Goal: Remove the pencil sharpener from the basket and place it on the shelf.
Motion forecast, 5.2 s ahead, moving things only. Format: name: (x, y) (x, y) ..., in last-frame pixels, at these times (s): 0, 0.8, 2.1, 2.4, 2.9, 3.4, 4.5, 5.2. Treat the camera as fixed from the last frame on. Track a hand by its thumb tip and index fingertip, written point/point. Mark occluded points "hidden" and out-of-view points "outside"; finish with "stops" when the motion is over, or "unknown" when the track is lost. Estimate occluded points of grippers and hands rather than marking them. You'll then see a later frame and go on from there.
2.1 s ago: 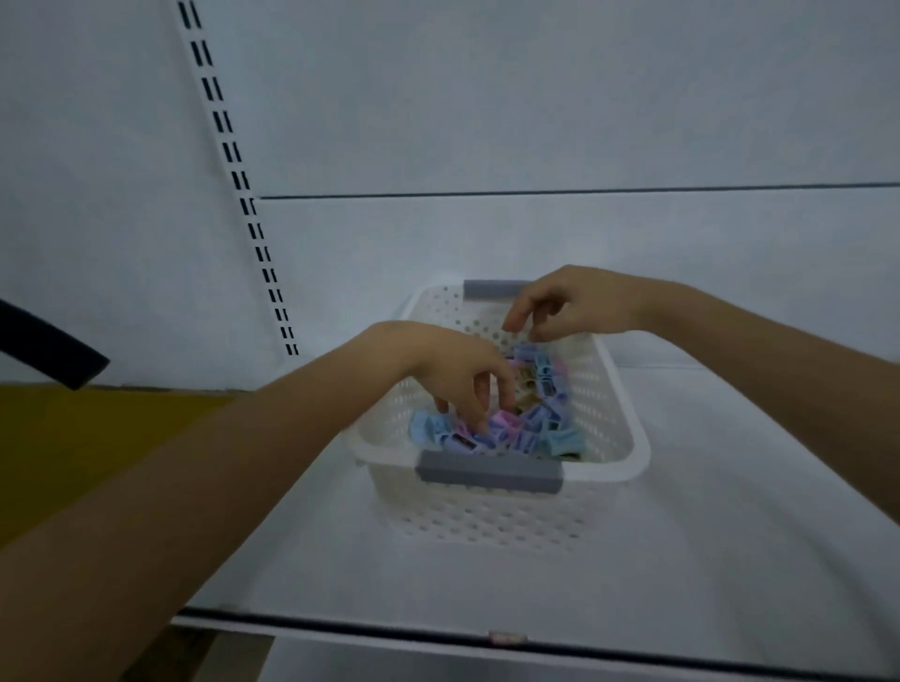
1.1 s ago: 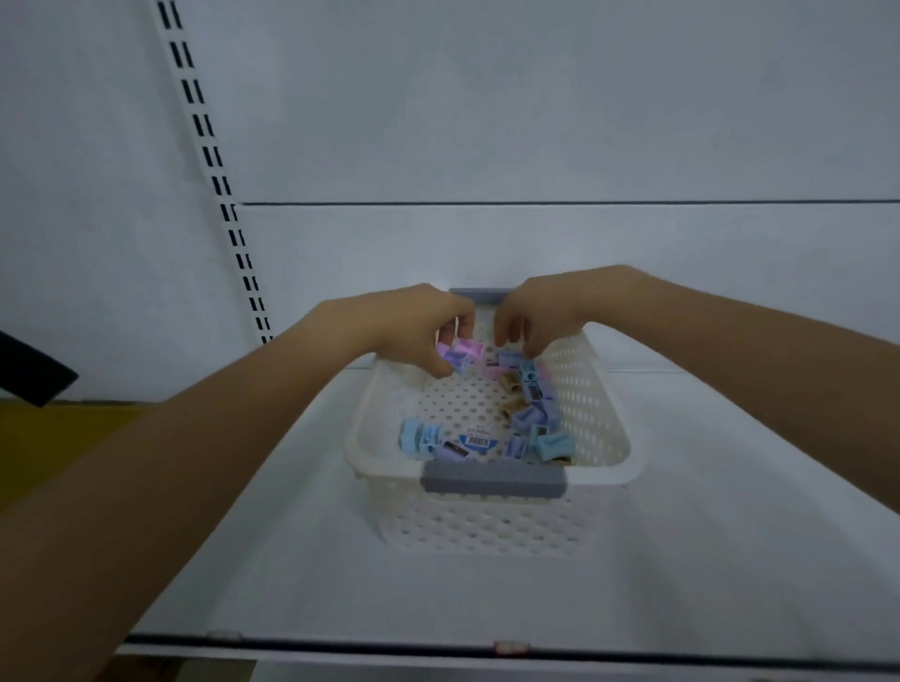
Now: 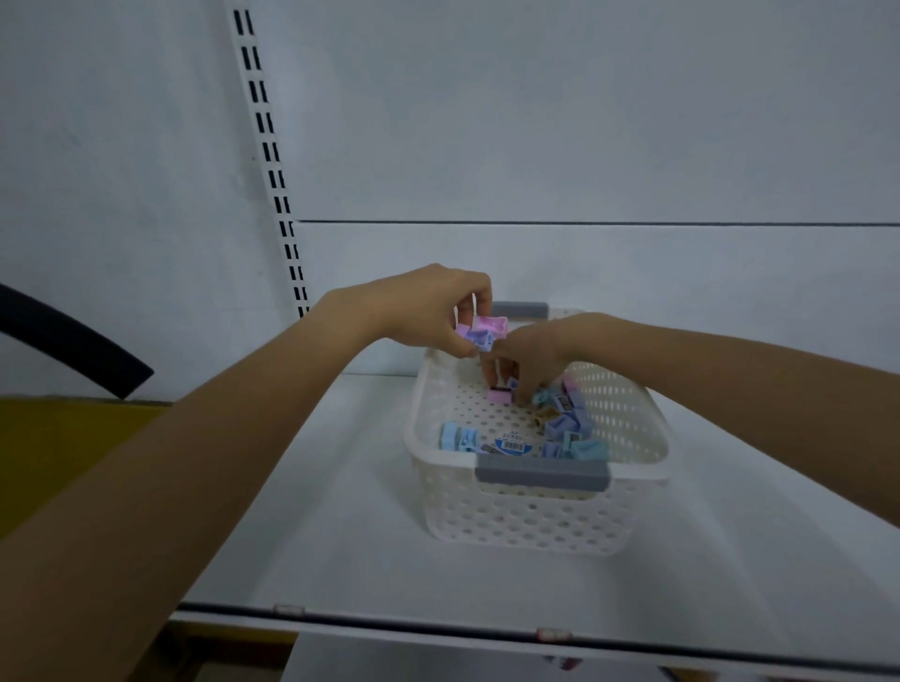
bunch of pink and purple pencil sharpeners: (482, 332) (498, 313) outside outside outside outside outside hidden
bunch of blue and teal pencil sharpeners: (532, 389) (584, 309) outside outside outside hidden hidden hidden
left hand: (479, 353)/(487, 319) (492, 335)/(500, 300) outside outside outside outside outside outside
right hand: (515, 404)/(490, 380) (565, 320)/(556, 302) outside outside outside outside outside outside

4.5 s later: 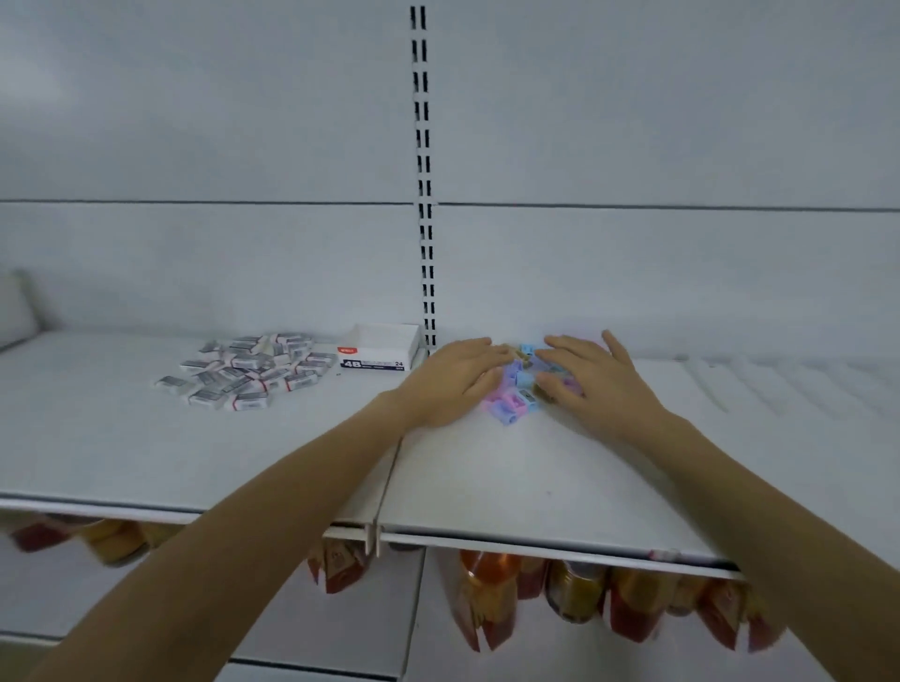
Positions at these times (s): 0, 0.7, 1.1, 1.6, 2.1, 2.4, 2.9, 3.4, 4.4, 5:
left hand: (500, 371)/(502, 363) outside outside outside outside outside/(6, 310) outside outside/(19, 318) outside outside
right hand: (536, 371)/(532, 351) (29, 390)/(49, 394) outside outside outside outside outside outside outside outside

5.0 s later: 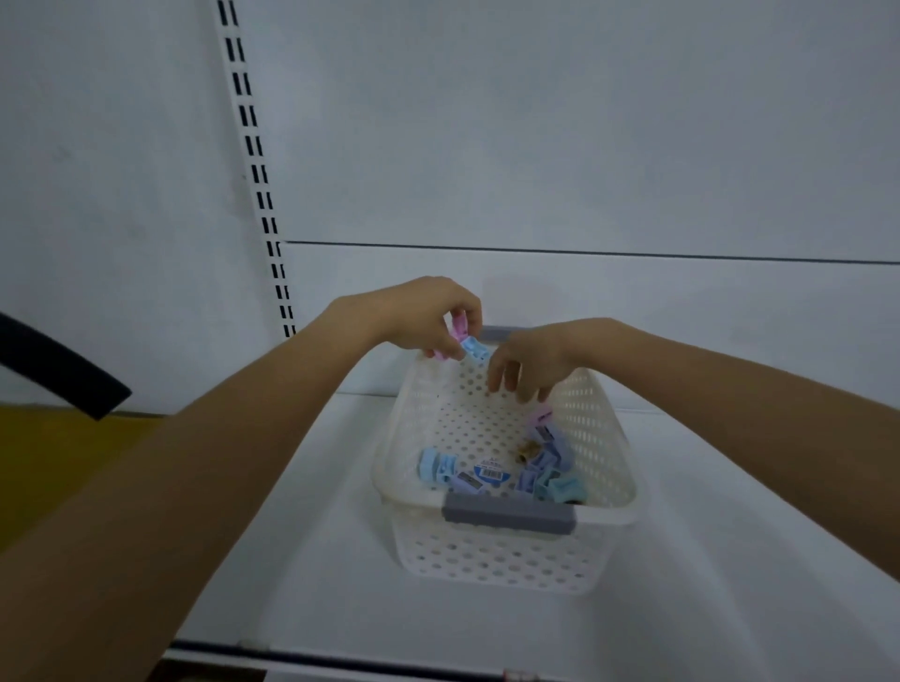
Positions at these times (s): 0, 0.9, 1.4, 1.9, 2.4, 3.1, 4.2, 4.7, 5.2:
bunch of pink and light blue pencil sharpeners: (465, 340) (464, 344) (456, 339) (530, 325) outside outside outside outside outside
bunch of brown and pink pencil sharpeners: (530, 449) (499, 436) (484, 432) (622, 315) outside outside outside hidden hidden
left hand: (468, 351)/(476, 335) (467, 357)/(474, 338) (460, 349)/(467, 331) (528, 340)/(539, 324) outside outside outside outside outside
right hand: (518, 400)/(488, 390) (497, 421)/(482, 410) (487, 440)/(470, 426) (599, 342)/(583, 326) outside outside outside outside outside

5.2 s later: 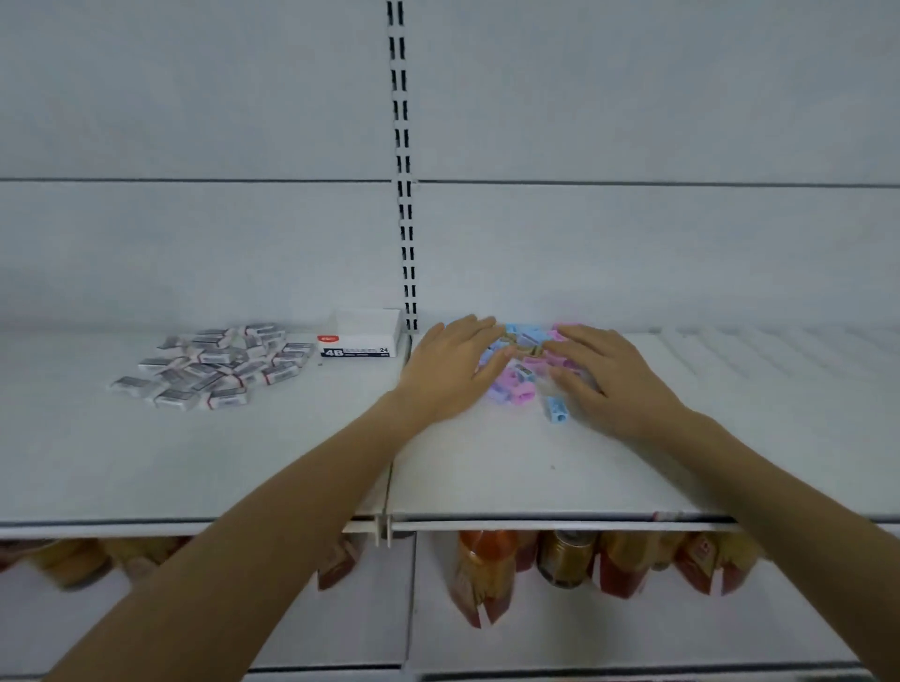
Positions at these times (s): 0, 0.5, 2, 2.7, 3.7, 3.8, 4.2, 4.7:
left hand: (513, 353)/(501, 329) (82, 278)/(102, 283) outside outside outside outside outside outside
right hand: (552, 367)/(547, 351) (154, 365)/(149, 349) outside outside outside outside outside outside

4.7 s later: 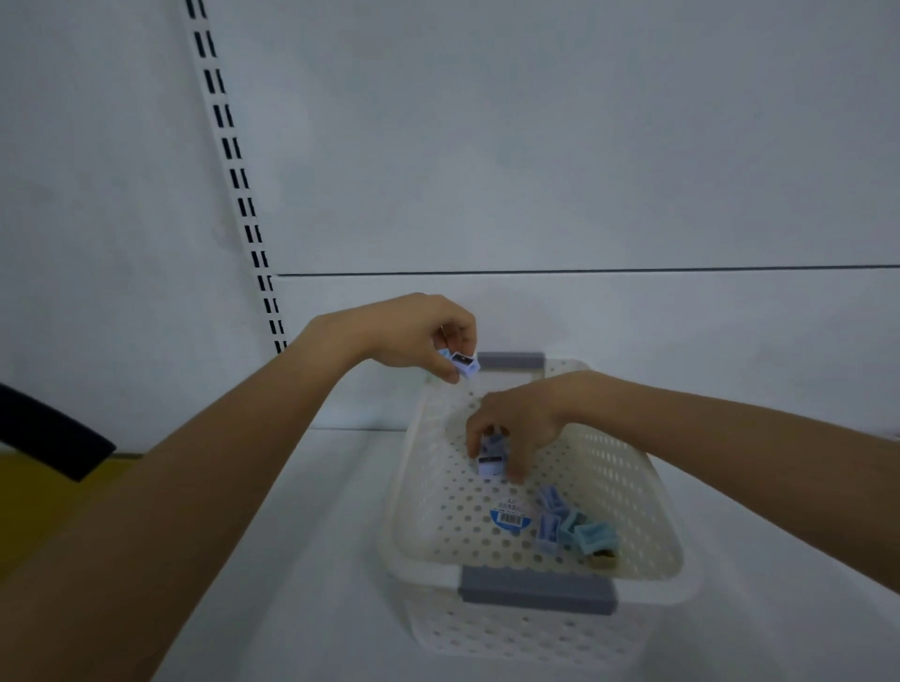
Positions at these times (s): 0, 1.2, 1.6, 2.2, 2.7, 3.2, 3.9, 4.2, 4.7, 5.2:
bunch of lavender and light blue pencil sharpeners: (460, 361) (640, 323) outside outside outside outside outside outside outside hidden
bunch of lavender pencil sharpeners: (492, 456) (742, 391) outside outside outside outside outside outside hidden hidden
left hand: (463, 378)/(469, 358) (629, 338)/(640, 322) outside outside outside outside outside outside outside outside
right hand: (504, 484)/(469, 457) (763, 417)/(730, 394) outside outside outside outside outside outside outside outside

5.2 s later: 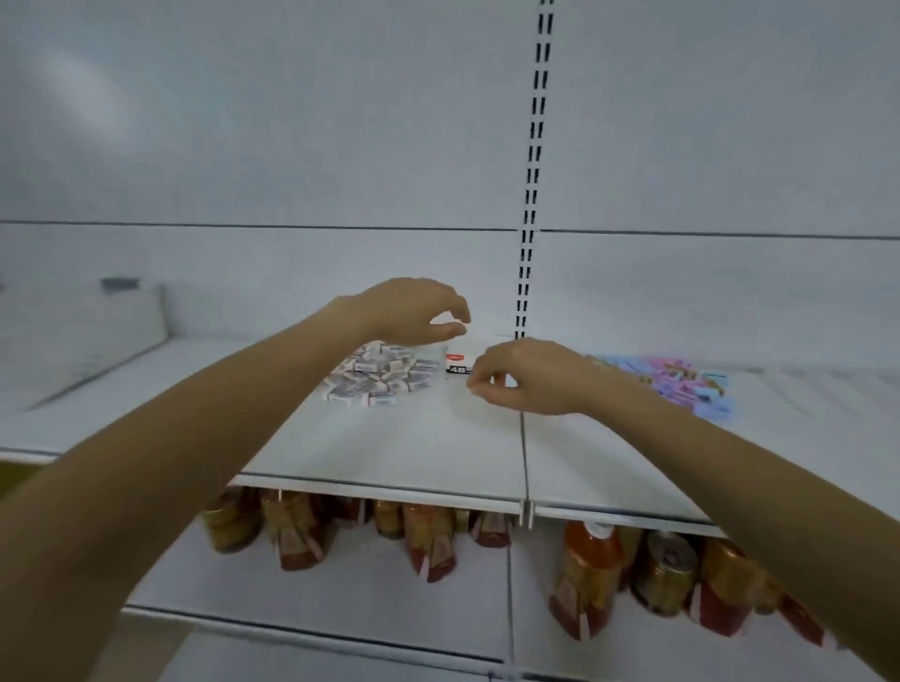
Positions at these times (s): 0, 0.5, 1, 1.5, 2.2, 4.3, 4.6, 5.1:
bunch of purple and blue pencil sharpeners: (58, 359) (58, 359) (58, 359) (58, 359) (51, 363) (2, 273) (7, 263) (101, 268)
teal and brown pencil sharpeners: (36, 361) (36, 361) (36, 361) (36, 361) (36, 361) outside outside (149, 300)
left hand: (465, 324)/(468, 319) (76, 336)/(99, 331) outside (1, 315)/(13, 316) (50, 376)/(94, 365) (19, 291)/(31, 283) (29, 282)/(33, 272) (125, 287)/(127, 276)
right hand: (472, 384)/(472, 389) (145, 396)/(160, 404) outside (59, 306)/(59, 304) (96, 303)/(97, 302) (6, 372)/(8, 377) (28, 313)/(11, 308) (173, 325)/(164, 318)

